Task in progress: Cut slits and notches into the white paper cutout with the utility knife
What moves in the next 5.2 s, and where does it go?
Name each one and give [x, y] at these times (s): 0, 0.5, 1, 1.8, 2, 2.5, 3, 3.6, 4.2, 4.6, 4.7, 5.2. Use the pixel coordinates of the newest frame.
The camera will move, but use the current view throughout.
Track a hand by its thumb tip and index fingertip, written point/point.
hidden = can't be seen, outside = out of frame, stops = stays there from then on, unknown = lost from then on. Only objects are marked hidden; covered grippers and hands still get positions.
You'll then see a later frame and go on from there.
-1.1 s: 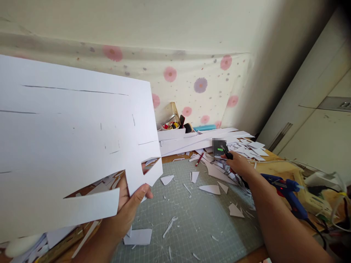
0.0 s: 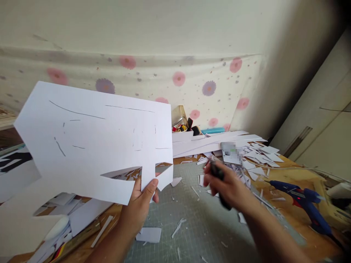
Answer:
large white paper cutout: [93, 142] [76, 129] [92, 129] [87, 131] [87, 131] [88, 124] [81, 127] [130, 139] [136, 141] [114, 141] [121, 143] [149, 150]
black utility knife: [220, 183] [188, 212] [189, 209] [187, 214] [187, 215] [189, 216] [193, 218] [195, 197] [194, 200] [198, 188] [194, 185] [185, 203]
left hand: [155, 178]/[155, 175] [154, 181]/[154, 182] [158, 185]/[159, 188] [157, 183]/[155, 197] [156, 184]/[152, 201] [154, 182]/[152, 195] [144, 174]/[141, 176] [167, 187]/[163, 185] [168, 191]/[166, 190] [155, 180]/[152, 182] [156, 181]/[153, 183] [163, 190]/[160, 187]
right hand: [206, 174]/[205, 174] [175, 186]/[171, 197] [176, 184]/[171, 195] [171, 184]/[170, 199] [171, 185]/[170, 199] [170, 188]/[172, 201] [169, 190]/[175, 201] [185, 179]/[184, 176] [185, 184]/[185, 185] [185, 176]/[187, 175] [181, 184]/[183, 182] [181, 201]/[180, 203]

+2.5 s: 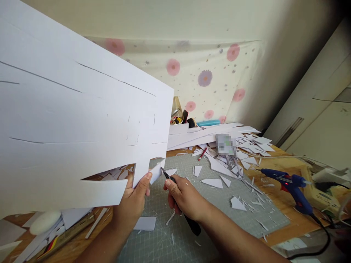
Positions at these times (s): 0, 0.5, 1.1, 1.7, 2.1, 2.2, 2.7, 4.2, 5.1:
large white paper cutout: [69, 113] [60, 117] [118, 130] [126, 132] [99, 132] [108, 134] [140, 140] [151, 141] [152, 141]
black utility knife: [182, 205] [186, 206] [187, 186] [186, 189] [191, 178] [187, 175] [178, 192] [180, 200] [181, 203]
left hand: [147, 174]/[145, 186] [135, 166]/[133, 168] [159, 177]/[157, 176] [161, 181]/[159, 180] [147, 172]/[144, 173] [148, 172]/[145, 174] [154, 180]/[153, 178] [158, 188]/[158, 187] [157, 191]/[158, 191]
right hand: [163, 179]/[165, 191] [163, 181]/[168, 191] [178, 169]/[177, 167] [177, 174]/[178, 176] [178, 166]/[180, 166] [174, 175]/[176, 173] [174, 190]/[172, 193] [171, 196]/[173, 197] [172, 198]/[173, 200]

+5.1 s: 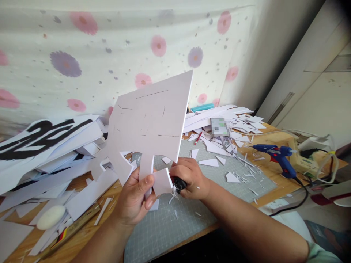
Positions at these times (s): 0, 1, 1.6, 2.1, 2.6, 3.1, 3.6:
large white paper cutout: [143, 128] [147, 126] [122, 123] [122, 130] [107, 126] [106, 137] [121, 122]
black utility knife: [179, 183] [179, 176] [178, 161] [180, 166] [183, 166] [183, 166] [192, 157]
left hand: [153, 175]/[155, 176] [158, 180]/[156, 185] [150, 172]/[150, 175] [156, 169]/[154, 171] [152, 165]/[150, 168] [144, 158]/[149, 159] [163, 177]/[164, 164]
right hand: [169, 180]/[171, 182] [170, 172]/[171, 176] [172, 162]/[171, 162] [169, 164]/[167, 164] [171, 163]/[174, 167] [173, 162]/[173, 161] [186, 142]/[189, 145]

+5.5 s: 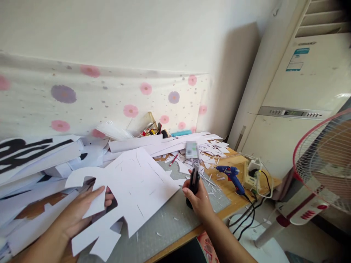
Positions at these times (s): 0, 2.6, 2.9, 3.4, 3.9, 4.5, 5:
large white paper cutout: [132, 190] [127, 193] [128, 192] [123, 192] stops
black utility knife: [193, 185] [180, 203] [161, 218] [157, 219] [156, 222] [157, 234] [162, 247]
left hand: [112, 189]/[109, 189] [135, 203]/[142, 183] [138, 226]/[146, 188] [137, 231]/[146, 189] [138, 228]/[146, 188] [137, 233]/[146, 186] [137, 232]/[146, 186]
right hand: [183, 187]/[187, 174] [158, 204]/[159, 198] [148, 215]/[145, 204] [146, 218]/[141, 207] [145, 220]/[140, 209] [151, 230]/[142, 217] [158, 243]/[149, 228]

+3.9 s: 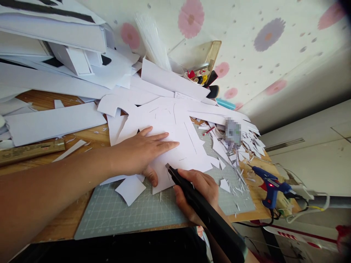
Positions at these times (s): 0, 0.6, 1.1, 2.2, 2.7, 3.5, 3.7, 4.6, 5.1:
black utility knife: [202, 206] [202, 222] [203, 238] [231, 159] [204, 151] [205, 149] [208, 149] [217, 146] [222, 145]
left hand: [160, 183]/[177, 145] [157, 185]/[176, 143] [158, 185]/[177, 143] [159, 174]/[171, 140] [160, 178]/[172, 141] [157, 180]/[172, 142] [158, 179]/[172, 142] [157, 180]/[171, 146] [157, 179]/[171, 147]
right hand: [178, 187]/[178, 175] [184, 203]/[182, 188] [189, 220]/[188, 204] [216, 155]/[210, 156] [188, 148]/[190, 156] [189, 147]/[191, 154] [192, 146]/[194, 153] [203, 145]/[205, 149] [208, 145]/[208, 148]

